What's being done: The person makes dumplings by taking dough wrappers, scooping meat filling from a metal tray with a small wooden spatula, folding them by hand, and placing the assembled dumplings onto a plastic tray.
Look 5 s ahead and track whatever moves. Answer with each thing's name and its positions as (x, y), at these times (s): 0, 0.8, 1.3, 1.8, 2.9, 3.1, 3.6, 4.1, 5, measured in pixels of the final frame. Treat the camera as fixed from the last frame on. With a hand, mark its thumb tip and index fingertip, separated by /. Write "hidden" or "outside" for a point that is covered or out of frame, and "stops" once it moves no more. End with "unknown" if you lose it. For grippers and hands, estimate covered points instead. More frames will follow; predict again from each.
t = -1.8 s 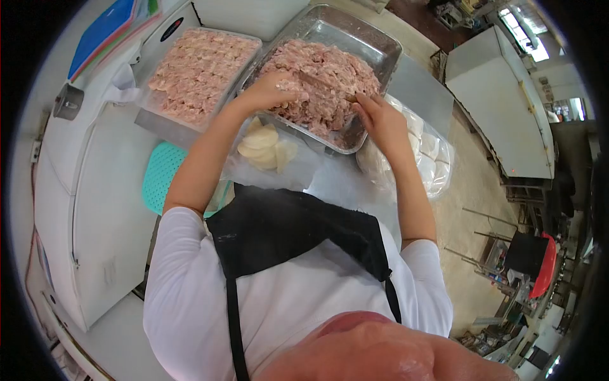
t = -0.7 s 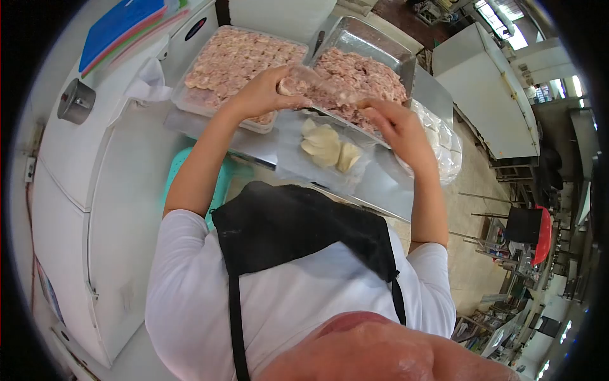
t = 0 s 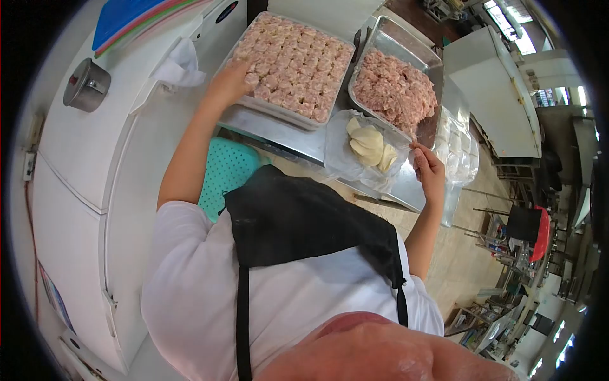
small wooden spatula: (407, 131) (425, 127) (430, 138) (426, 138) (380, 110) (413, 91) (416, 104) (429, 107) (429, 109)
dumpling wrapper with meat filling: hidden hidden hidden (400, 132) (363, 88) (389, 84) (390, 80) (406, 88) (408, 94)
left hand: (249, 86)/(251, 59) (256, 90)/(253, 68) (394, 160)/(393, 154) (395, 138)/(392, 132) (365, 86)/(363, 80) (389, 77)/(389, 77) (380, 54)/(395, 64) (404, 63)/(410, 69) (416, 107)/(407, 94)
right hand: (416, 151)/(411, 145) (445, 143)/(446, 142) (447, 142)/(447, 144) (436, 139)/(435, 142) (395, 118)/(396, 124) (422, 109)/(415, 111) (432, 126)/(431, 119) (445, 126)/(443, 119) (443, 126)/(441, 120)

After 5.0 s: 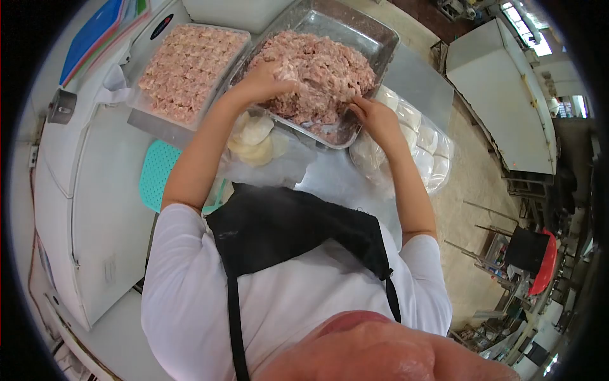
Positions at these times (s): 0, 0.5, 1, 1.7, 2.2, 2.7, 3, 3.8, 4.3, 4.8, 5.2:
small wooden spatula: (328, 88) (322, 93) (327, 97) (160, 104) (243, 117) (253, 121) (245, 107) (326, 118) (330, 129) (333, 119) (313, 113)
dumpling wrapper with meat filling: (288, 73) (286, 83) (251, 87) (156, 93) (136, 94) (150, 91) hidden hidden hidden hidden hidden
dumpling wrapper with meat filling: hidden hidden hidden hidden hidden hidden hidden hidden (243, 125) (241, 112) (222, 86)
left hand: (296, 88)/(293, 73) (295, 97)/(299, 74) (264, 107)/(268, 74) (158, 117)/(165, 87) (135, 104)/(138, 82) (152, 99)/(157, 74) (145, 96)/(153, 77) (149, 103)/(156, 82) (243, 130)/(244, 123) (229, 108)/(234, 106) (214, 85)/(221, 81)
right hand: (355, 109)/(356, 101) (357, 111)/(358, 99) (351, 122)/(351, 114) (173, 124)/(183, 107) (244, 144)/(249, 138) (252, 143)/(260, 137) (250, 132)/(260, 123) (356, 131)/(365, 136) (353, 135)/(356, 134) (360, 125)/(363, 124) (324, 114)/(334, 119)

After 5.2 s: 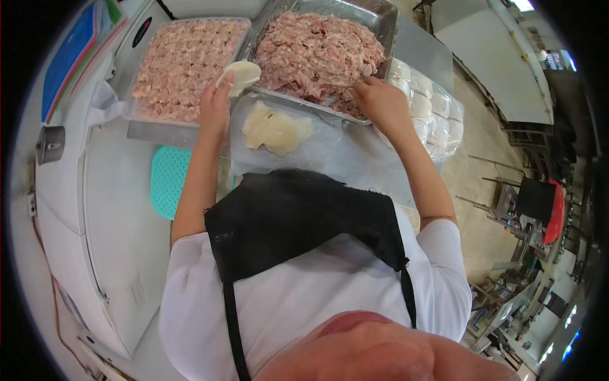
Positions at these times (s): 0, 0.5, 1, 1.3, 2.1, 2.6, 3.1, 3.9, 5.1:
small wooden spatula: (341, 92) (306, 77) (304, 65) (327, 62) (353, 72) (352, 57) (362, 47) (335, 67) (177, 91)
dumpling wrapper with meat filling: (240, 76) (241, 61) (277, 54) (285, 48) (299, 63) (315, 52) (318, 49) (308, 62) (136, 98)
left hand: (232, 77)/(236, 72) (234, 57)/(241, 51) (245, 32)/(281, 28) (250, 33)/(287, 34) (268, 34)/(300, 36) (326, 58)/(320, 25) (323, 59)/(329, 18) (317, 73)/(307, 53) (141, 112)/(140, 84)
right hand: (353, 93)/(361, 97) (328, 89)/(329, 97) (331, 87)/(335, 77) (350, 88)/(351, 80) (381, 89)/(380, 80) (386, 77)/(378, 79) (395, 71)/(388, 79) (369, 87)/(368, 78) (204, 117)/(210, 102)

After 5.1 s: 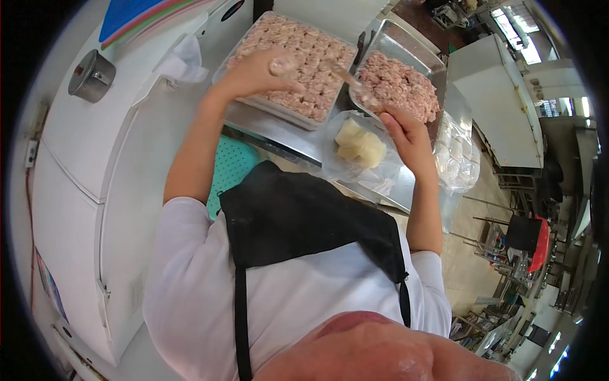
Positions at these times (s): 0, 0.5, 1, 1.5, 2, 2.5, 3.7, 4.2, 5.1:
small wooden spatula: (355, 85) (399, 107) (403, 110) (427, 131) (422, 144) (434, 143) (415, 101) (434, 108) (433, 122)
dumpling wrapper with meat filling: (283, 66) (239, 72) hidden hidden hidden hidden hidden hidden hidden
dumpling wrapper with meat filling: hidden hidden hidden hidden hidden (402, 135) (386, 82) (408, 81) (418, 108)
left hand: (289, 82)/(288, 55) (236, 80)/(239, 54) (236, 77)/(240, 53) (345, 97)/(361, 80) (383, 156)/(384, 148) (398, 120)/(398, 118) (375, 54)/(390, 63) (413, 69)/(410, 68) (420, 117)/(419, 108)
right hand: (385, 118)/(382, 108) (405, 140)/(400, 135) (413, 142)/(412, 136) (437, 137)/(438, 140) (433, 155)/(434, 157) (444, 146)/(443, 147) (428, 125)/(427, 120) (449, 130)/(444, 124) (446, 137)/(441, 130)

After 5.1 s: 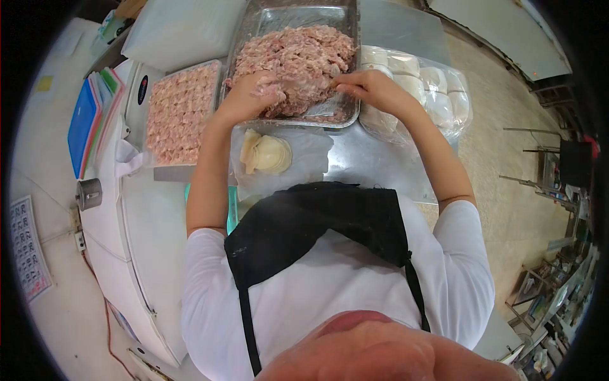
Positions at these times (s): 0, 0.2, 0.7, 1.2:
small wooden spatula: (309, 86) (282, 91) (283, 95) (287, 88)
dumpling wrapper with meat filling: (269, 89) (264, 90) (265, 95) (234, 106)
left hand: (275, 98)/(277, 85) (279, 93)/(275, 83) (284, 105)/(282, 79) (251, 123)/(248, 98)
right hand: (342, 91)/(337, 83) (327, 93)/(322, 80) (326, 104)/(322, 98) (334, 100)/(332, 91)

